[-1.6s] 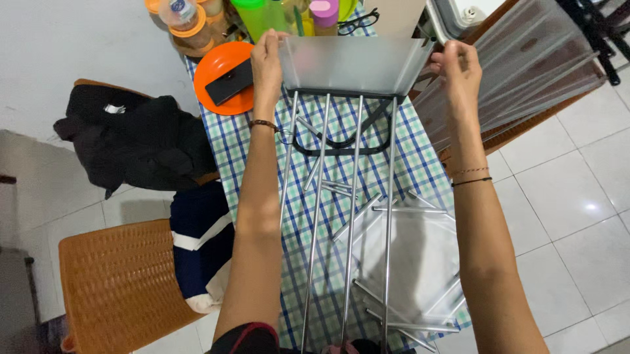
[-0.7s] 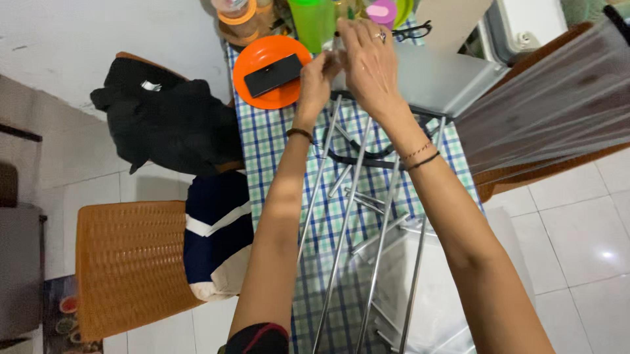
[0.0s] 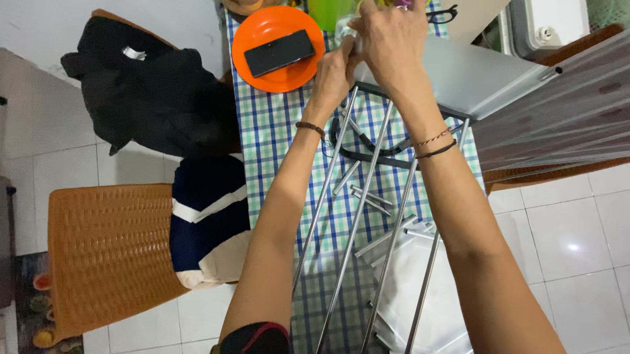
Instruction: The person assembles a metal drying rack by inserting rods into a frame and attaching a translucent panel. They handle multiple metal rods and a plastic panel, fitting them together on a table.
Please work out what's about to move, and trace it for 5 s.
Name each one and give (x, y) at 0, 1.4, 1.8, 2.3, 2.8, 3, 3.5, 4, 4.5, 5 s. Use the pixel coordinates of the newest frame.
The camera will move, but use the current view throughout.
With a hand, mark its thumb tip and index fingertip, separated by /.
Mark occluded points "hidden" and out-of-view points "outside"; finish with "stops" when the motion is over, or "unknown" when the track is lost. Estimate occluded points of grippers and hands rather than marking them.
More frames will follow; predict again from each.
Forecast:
rack shelf with four metal rods and black end bars: (374, 231) (393, 251) (399, 249) (387, 233) stops
translucent side panel with two short rods: (453, 77) (472, 110) stops
translucent side panel with two short rods: (428, 290) (428, 290) (441, 289) (471, 319) (461, 313) (471, 310) (474, 291) (505, 311) (474, 300) outside
left hand: (359, 51)/(351, 49) (381, 333)/(378, 307) outside outside (499, 310)/(483, 298) (494, 338)/(501, 319) (447, 303)/(417, 288) (452, 324)/(450, 297) (465, 329)/(468, 316) outside
right hand: (358, 19)/(369, 16) (484, 286)/(495, 277) (481, 256)/(476, 243) (542, 332)/(548, 323) outside outside/(533, 351) outside/(544, 348) outside/(606, 332) (508, 338)/(529, 312) outside

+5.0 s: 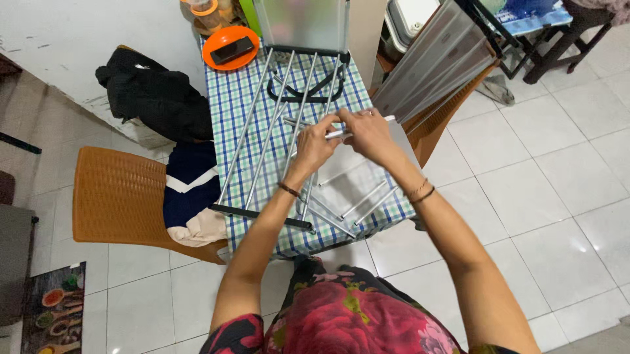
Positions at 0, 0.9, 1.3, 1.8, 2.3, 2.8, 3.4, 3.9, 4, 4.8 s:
translucent side panel with two short rods: (349, 157) (363, 129) (237, 150) (234, 163) (251, 167) (255, 170) (251, 179) (245, 186) stops
left hand: (340, 141)/(338, 122) (330, 178)/(332, 174) (190, 175)/(189, 163) (187, 175)/(187, 170) (196, 180)/(191, 181) (204, 184)/(199, 184) (197, 178)/(201, 176) (196, 179)/(196, 173) (200, 186)/(185, 186) (297, 213)/(304, 211)
right hand: (347, 138)/(342, 118) (360, 86)/(372, 82) (273, 138)/(277, 144) (266, 159)/(268, 162) (277, 170)/(280, 169) (280, 176)/(282, 172) (289, 184)/(296, 180) (284, 187)/(288, 188) (285, 188)/(292, 187) (291, 182)/(299, 176)

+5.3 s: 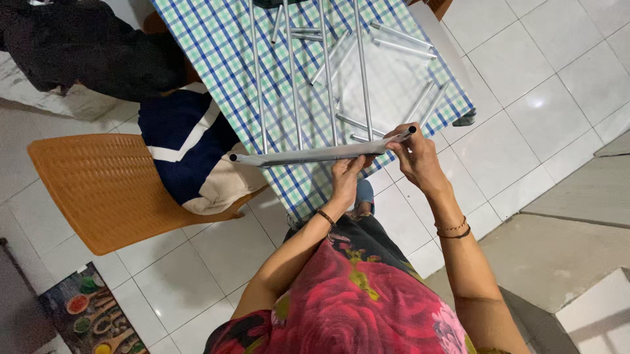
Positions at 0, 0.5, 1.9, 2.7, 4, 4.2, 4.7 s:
translucent side panel with two short rods: (320, 153) (322, 149) (317, 153) (313, 149) (324, 153) (320, 151) (351, 147)
left hand: (363, 156)/(367, 151) (362, 159)/(364, 154) (361, 155)/(365, 152) (394, 170)/(387, 142) (423, 134)/(423, 134) (423, 134)/(422, 133) (325, 148)/(317, 134)
right hand: (388, 142)/(396, 133) (395, 134)/(406, 118) (395, 147)/(407, 125) (400, 140)/(410, 134) (375, 152)/(375, 141) (373, 152)/(373, 142) (446, 112)/(445, 102)

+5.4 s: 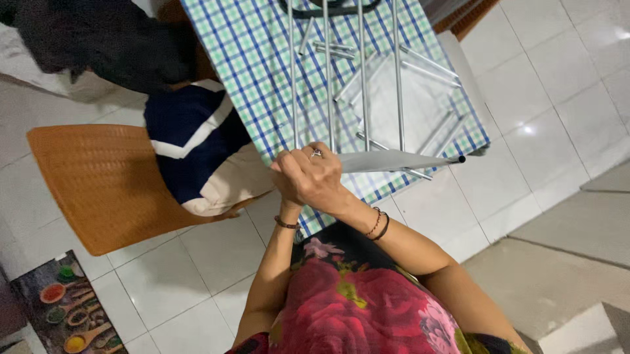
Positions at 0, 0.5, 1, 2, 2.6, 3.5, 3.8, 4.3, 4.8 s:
rack shelf with four metal rods and black end bars: (346, 64) (350, 64) (331, 74) (320, 67) (297, 51) (307, 59) (318, 61) (346, 59) (343, 51)
translucent side panel with two short rods: (372, 161) (375, 159) (362, 163) (343, 163) (332, 171) (339, 168) (357, 174) (378, 175) (376, 177)
left hand: (319, 158)/(313, 156) (318, 163)/(314, 157) (287, 163)/(289, 155) (281, 157)/(286, 162) (291, 156)/(288, 154) (290, 168)/(294, 167) (290, 175)/(293, 172) (301, 179)/(303, 174) (300, 179)/(303, 172)
right hand: (272, 162)/(284, 162) (272, 162)/(286, 157) (267, 164)/(280, 155) (266, 164)/(266, 164) (201, 158)/(217, 142) (265, 118)/(285, 126) (346, 60)/(342, 53) (414, 108)/(427, 87) (408, 111)/(435, 71)

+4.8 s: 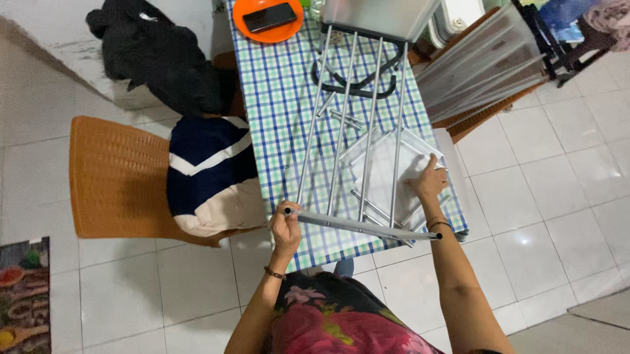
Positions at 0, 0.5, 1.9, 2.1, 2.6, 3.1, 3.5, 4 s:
rack shelf with four metal rods and black end bars: (357, 120) (359, 118) (353, 116) (353, 116) (368, 110) (366, 122) (366, 122) (393, 118)
translucent side panel with two short rods: (359, 226) (359, 222) (349, 210) (347, 213) (375, 218) (366, 221) (398, 231) (392, 208)
left hand: (295, 211)/(298, 207) (292, 206)/(295, 200) (297, 203)/(297, 196) (297, 203)/(297, 198) (297, 201)/(299, 198) (297, 198)/(302, 194) (377, 230)/(357, 205) (464, 217)/(453, 213)
right hand: (405, 182)/(434, 155) (427, 151)/(445, 139) (279, 195)/(295, 188) (293, 196)/(294, 188) (285, 197)/(296, 183) (467, 172)/(477, 168) (463, 195)/(467, 194) (460, 167)/(467, 158)

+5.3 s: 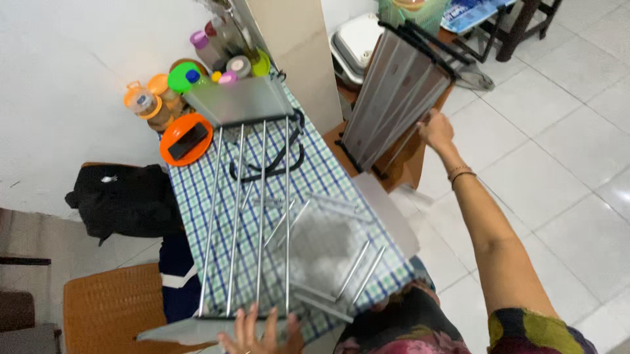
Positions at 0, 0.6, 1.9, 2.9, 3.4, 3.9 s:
rack shelf with four metal rods and black end bars: (249, 211) (250, 198) (252, 239) stops
translucent side panel with two short rods: (202, 330) (215, 326) (258, 318) (258, 318) outside outside
rack shelf with metal rods and translucent back strip: (394, 98) (368, 84) (288, 46) (189, 222) (185, 207) (207, 193)
left hand: (289, 309)/(272, 302) (255, 305)/(253, 304) (310, 317)/(230, 297) outside outside (122, 346)/(106, 334)
right hand: (418, 122)/(425, 117) (401, 51)/(408, 48) (424, 232)/(443, 224) outside outside outside

